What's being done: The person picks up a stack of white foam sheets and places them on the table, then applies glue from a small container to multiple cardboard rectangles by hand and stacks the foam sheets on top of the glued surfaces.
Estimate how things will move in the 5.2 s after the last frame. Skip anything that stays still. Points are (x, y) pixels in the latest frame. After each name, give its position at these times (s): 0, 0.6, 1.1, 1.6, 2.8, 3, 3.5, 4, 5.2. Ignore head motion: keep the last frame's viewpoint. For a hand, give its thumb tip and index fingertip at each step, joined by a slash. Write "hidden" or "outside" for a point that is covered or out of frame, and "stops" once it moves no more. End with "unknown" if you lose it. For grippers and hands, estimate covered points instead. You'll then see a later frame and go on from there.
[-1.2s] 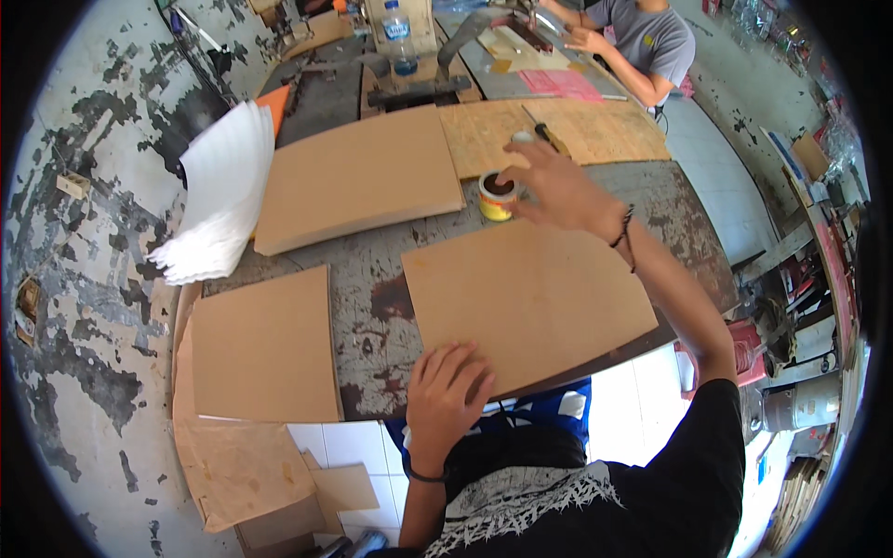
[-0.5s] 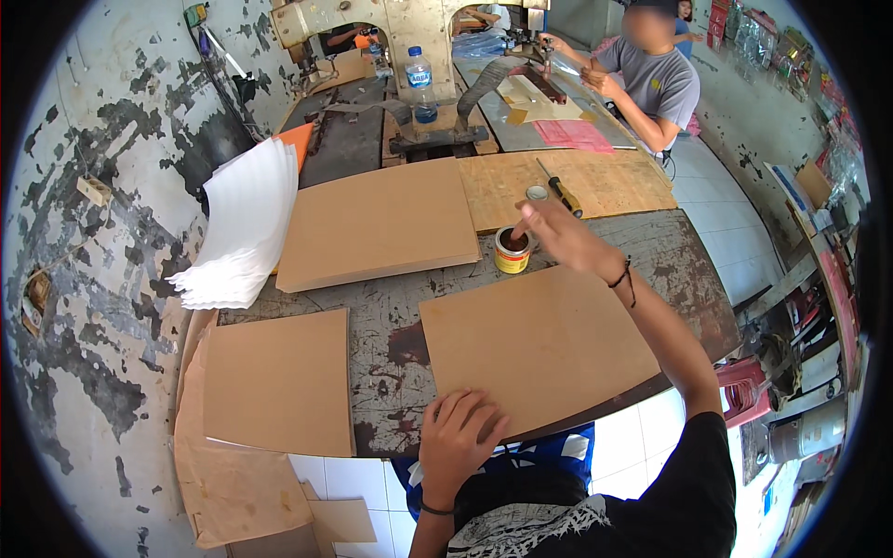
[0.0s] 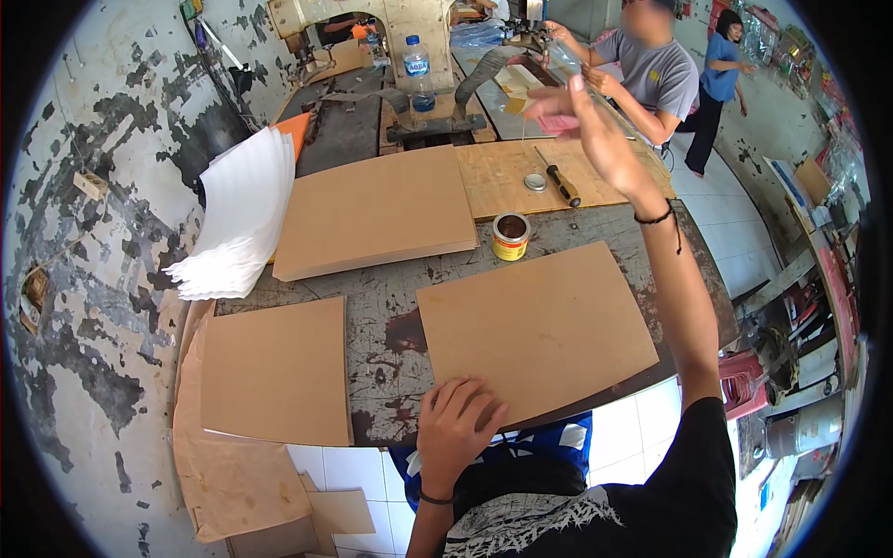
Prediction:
left hand: (497, 406)/(488, 399) (498, 404)/(489, 398) (496, 403)/(485, 397) (500, 403)/(492, 397) (507, 426)/(489, 388) (505, 424)/(493, 387) (492, 426)/(480, 387) (491, 423)/(480, 384) (505, 422)/(487, 390)
right hand: (575, 76)/(531, 113) outside/(550, 21) outside unknown

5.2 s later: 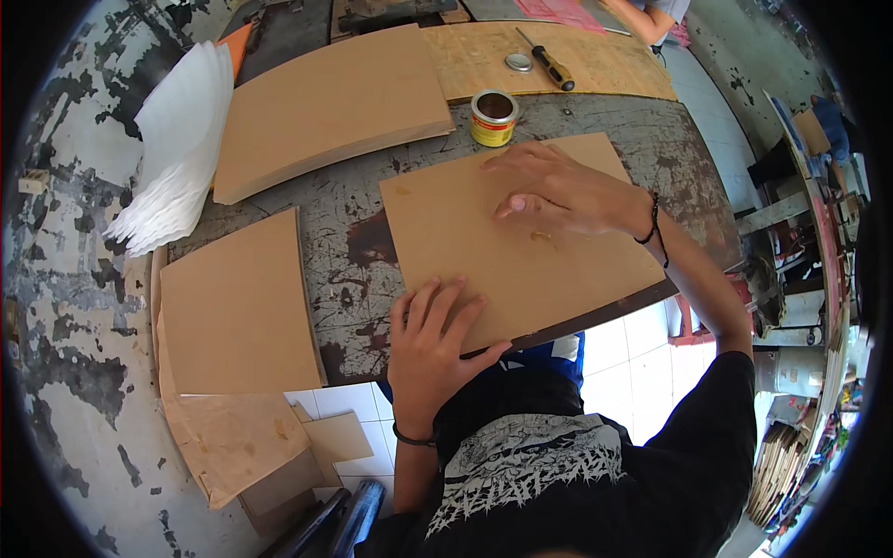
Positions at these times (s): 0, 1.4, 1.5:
right hand: (513, 207)/(506, 210) (569, 244)/(553, 226) (581, 244)/(566, 227)

